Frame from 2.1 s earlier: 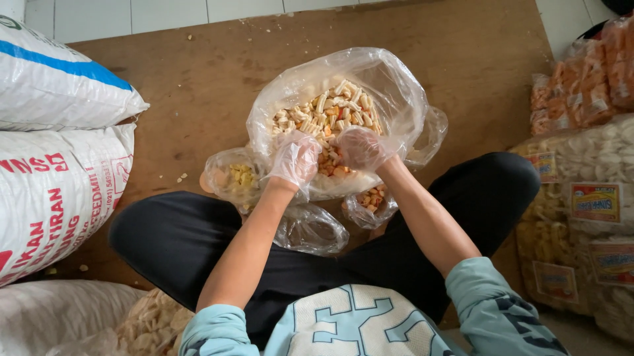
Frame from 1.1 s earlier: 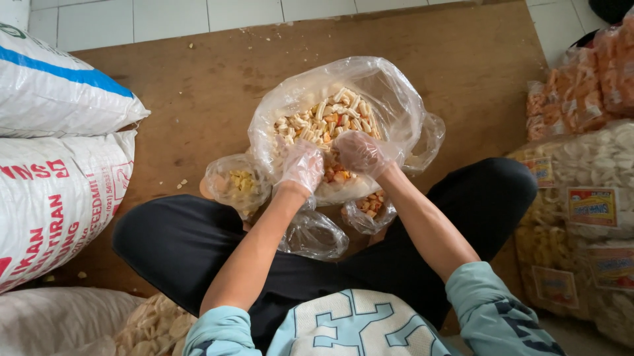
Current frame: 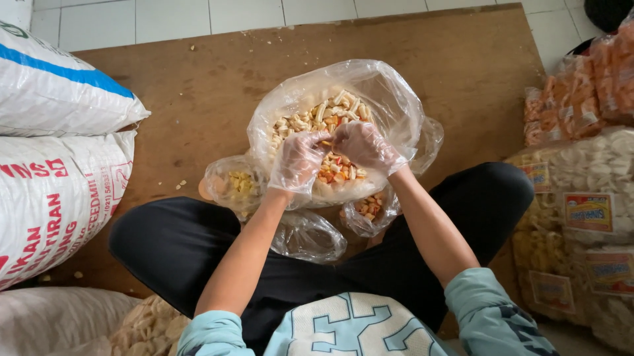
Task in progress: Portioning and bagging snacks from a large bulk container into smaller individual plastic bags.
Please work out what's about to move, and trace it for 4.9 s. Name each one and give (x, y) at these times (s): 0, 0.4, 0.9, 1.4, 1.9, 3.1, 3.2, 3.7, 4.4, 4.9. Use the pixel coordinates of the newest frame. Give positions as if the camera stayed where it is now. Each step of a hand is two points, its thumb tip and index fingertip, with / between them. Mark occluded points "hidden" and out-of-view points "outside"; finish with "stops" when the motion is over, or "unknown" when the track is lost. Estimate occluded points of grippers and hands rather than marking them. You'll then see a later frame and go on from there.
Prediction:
handful of orange crackers: (326, 143) (318, 130) (323, 131) (322, 129) (325, 135) (323, 141) (323, 140) (325, 138) (369, 162) (393, 190)
left hand: (332, 144)/(333, 138) (322, 133)/(322, 122) (323, 137)/(323, 122) (319, 137)/(324, 120) (320, 138)/(329, 126) (324, 142)/(325, 134) (323, 142)/(324, 134) (325, 135)/(324, 128) (374, 167)/(372, 159) (396, 193)/(403, 190)
right hand: (329, 147)/(332, 146) (337, 131)/(331, 129) (338, 126)/(333, 127) (334, 133)/(330, 132) (327, 143)/(327, 142) (326, 151)/(325, 143) (325, 151)/(325, 143) (327, 142)/(325, 139) (370, 169)/(375, 165) (400, 194)/(396, 189)

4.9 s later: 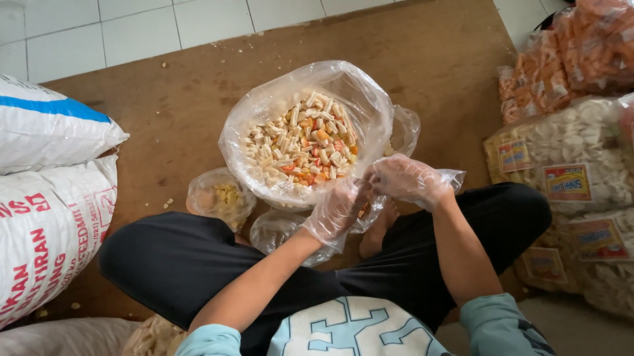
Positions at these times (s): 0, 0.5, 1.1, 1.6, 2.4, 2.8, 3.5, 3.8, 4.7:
left hand: (368, 192)/(376, 188) (319, 157)/(318, 153) (287, 153)/(286, 161) (298, 147)/(301, 149) (354, 183)/(344, 189) (365, 189)/(349, 192) (286, 153)/(282, 159) (282, 170)/(283, 170) (282, 163)/(285, 166)
right hand: (374, 191)/(370, 187) (334, 158)/(331, 152) (321, 128)/(325, 126) (313, 139)/(306, 134) (367, 184)/(361, 180) (371, 186)/(365, 183) (311, 163)/(306, 160) (308, 154)/(310, 152) (306, 147)/(319, 151)

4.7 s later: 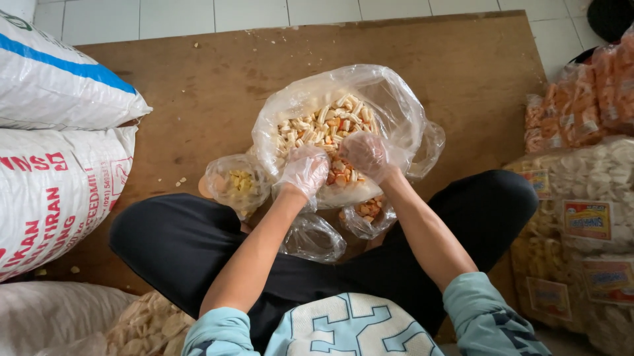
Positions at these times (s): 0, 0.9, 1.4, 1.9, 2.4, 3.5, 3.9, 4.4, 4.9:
handful of orange crackers: hidden hidden hidden (330, 135) (337, 140) (411, 185) (407, 191) hidden hidden
left hand: (317, 160)/(319, 163) (295, 138)/(297, 142) (324, 140)/(323, 137) (328, 142)/(325, 124) (345, 139)/(339, 134) (423, 188)/(399, 191) (416, 190)/(395, 196) (351, 150)/(350, 146) (331, 166)/(328, 175)
right hand: (340, 148)/(351, 153) (347, 150)/(351, 148) (345, 153)/(353, 157) (338, 138)/(330, 134) (348, 140)/(342, 131) (419, 190)/(415, 184) (423, 192)/(417, 186) (395, 169)/(394, 161) (344, 184)/(345, 175)

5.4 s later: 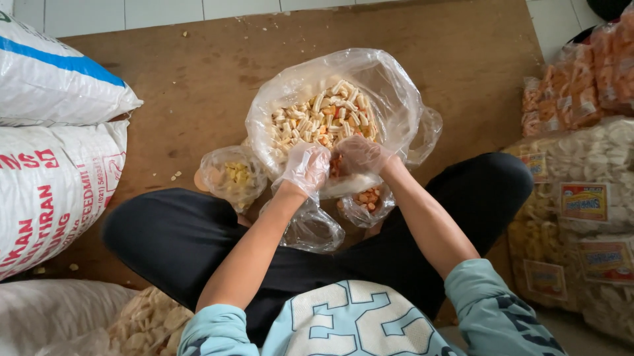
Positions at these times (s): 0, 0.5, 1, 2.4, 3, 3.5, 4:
handful of orange crackers: hidden (330, 151) (331, 139) (325, 126) (319, 121) (329, 125) (371, 152)
left hand: (325, 156)/(319, 166) (326, 151)/(321, 164) (349, 148)/(330, 136) (332, 134)/(329, 119) (318, 124)/(322, 115) (330, 131)/(328, 122) (383, 161)/(381, 153)
right hand: (342, 166)/(332, 159) (330, 155)/(325, 154) (334, 131)/(325, 129) (324, 133)/(324, 125) (333, 131)/(333, 110) (330, 140)/(336, 124) (377, 165)/(377, 155)

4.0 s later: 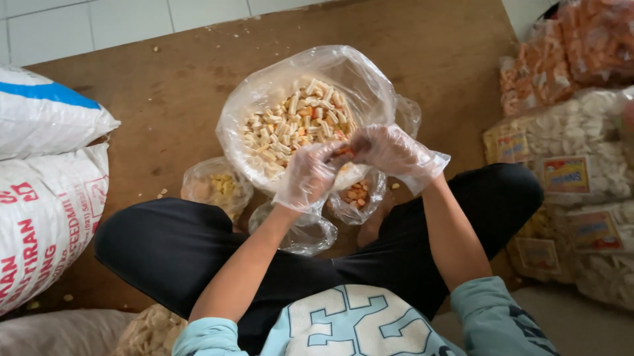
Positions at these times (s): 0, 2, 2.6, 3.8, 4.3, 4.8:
left hand: (355, 159)/(353, 152) (285, 147)/(286, 151) (286, 156)/(284, 165) (290, 161)/(291, 167) (278, 149)/(276, 157) (293, 137)/(294, 144)
right hand: (351, 164)/(351, 153) (324, 158)/(327, 152) (305, 169)/(295, 162) (312, 180)/(315, 175) (314, 163)/(319, 163) (314, 142)/(305, 138)

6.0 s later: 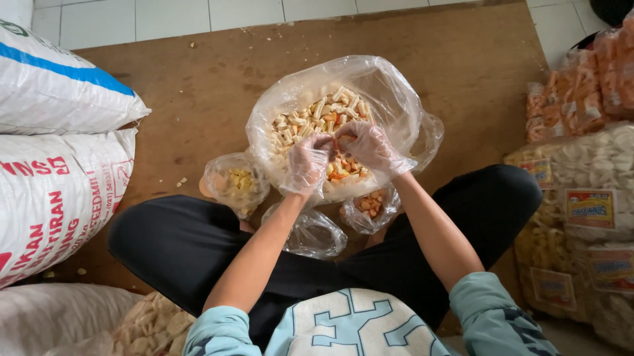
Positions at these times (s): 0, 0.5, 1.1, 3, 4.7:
handful of orange crackers: (337, 142) (342, 138) (389, 151) hidden hidden
left hand: (334, 142)/(335, 138) (341, 140)/(339, 133) (388, 165)/(386, 160) (307, 143)/(303, 160) (315, 160)/(315, 155)
right hand: (341, 141)/(333, 137) (353, 136)/(345, 130) (399, 161)/(385, 141) (327, 151)/(323, 136) (320, 147)/(322, 142)

